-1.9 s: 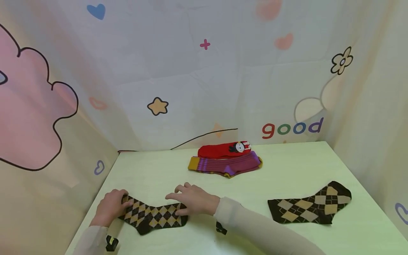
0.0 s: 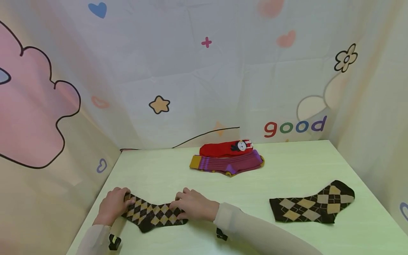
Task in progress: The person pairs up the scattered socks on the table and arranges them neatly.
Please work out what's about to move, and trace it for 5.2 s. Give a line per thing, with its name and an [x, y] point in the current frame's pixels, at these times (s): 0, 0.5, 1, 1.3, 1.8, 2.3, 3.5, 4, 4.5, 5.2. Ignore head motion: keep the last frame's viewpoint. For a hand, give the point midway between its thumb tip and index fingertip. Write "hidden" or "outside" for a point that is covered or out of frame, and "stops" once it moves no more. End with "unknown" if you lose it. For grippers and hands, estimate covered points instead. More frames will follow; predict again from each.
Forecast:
brown argyle sock with small diamonds: [152, 215] [152, 215] [153, 212] [155, 210] [157, 207] [163, 202] [190, 193] [201, 191] [211, 193] [223, 199]
left hand: [140, 193] [135, 191] [130, 191] [130, 193] [133, 187] [137, 181] [160, 177] [171, 177] [179, 180] [192, 185]
right hand: [179, 208] [178, 208] [184, 207] [185, 205] [188, 201] [194, 196] [223, 183] [234, 178] [244, 179] [255, 183]

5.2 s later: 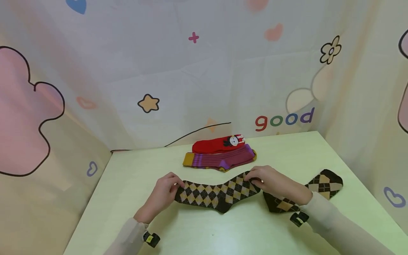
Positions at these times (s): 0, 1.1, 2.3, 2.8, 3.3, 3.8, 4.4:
left hand: [186, 183] [190, 188] [190, 187] [190, 188] [190, 188] [191, 188] [206, 180]

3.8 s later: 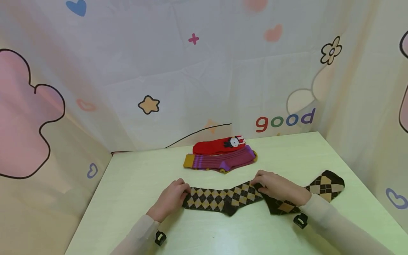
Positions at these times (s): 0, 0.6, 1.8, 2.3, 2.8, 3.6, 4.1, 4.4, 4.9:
brown argyle sock with small diamonds: [224, 200] [212, 205] stops
brown argyle sock with large diamonds: [317, 188] [317, 188] [317, 188] [317, 188] [317, 188] [317, 188] [302, 204] stops
left hand: [192, 189] [206, 181] [254, 177] [268, 183] [271, 190] [272, 195] stops
right hand: [254, 183] [268, 175] [303, 165] [309, 164] [313, 167] [315, 171] stops

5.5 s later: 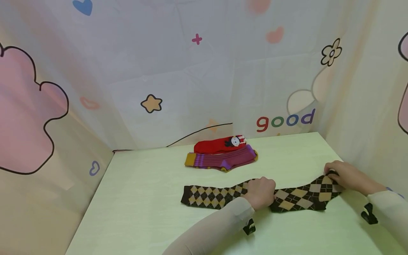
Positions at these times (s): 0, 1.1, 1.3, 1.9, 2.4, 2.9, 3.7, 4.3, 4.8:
brown argyle sock with large diamonds: [307, 197] [307, 196] [307, 195] [303, 192] [297, 188] [288, 181] [271, 172] [261, 171] [251, 171]
left hand: [270, 191] [272, 190] [272, 190] [270, 185] [262, 185] [256, 178] [239, 172] [227, 170] [218, 171]
right hand: [320, 172] [323, 169] [323, 168] [327, 167] [321, 169] [316, 163] [302, 158] [291, 157] [282, 158]

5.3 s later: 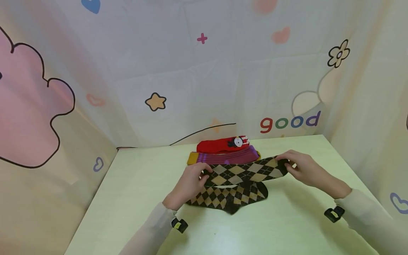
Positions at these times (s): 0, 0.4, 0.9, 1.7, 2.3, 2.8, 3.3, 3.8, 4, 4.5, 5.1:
brown argyle sock with large diamonds: [245, 173] [240, 174] [235, 178] [228, 189] [228, 192] [228, 193] stops
left hand: [213, 172] [207, 172] [201, 175] [194, 182] [194, 184] [194, 185] [195, 186] stops
right hand: [278, 160] [272, 161] [267, 162] [259, 171] [258, 173] [257, 175] [257, 176] [256, 178] [256, 179] stops

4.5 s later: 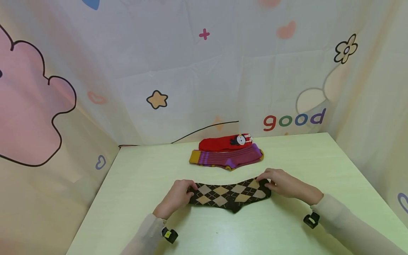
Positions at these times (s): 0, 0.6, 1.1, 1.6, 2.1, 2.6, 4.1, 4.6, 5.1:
left hand: [198, 187] [198, 188] [198, 188] [199, 188] [200, 186] [202, 179] [211, 191] stops
right hand: [259, 180] [259, 181] [259, 181] [259, 181] [259, 182] [255, 178] [247, 193] stops

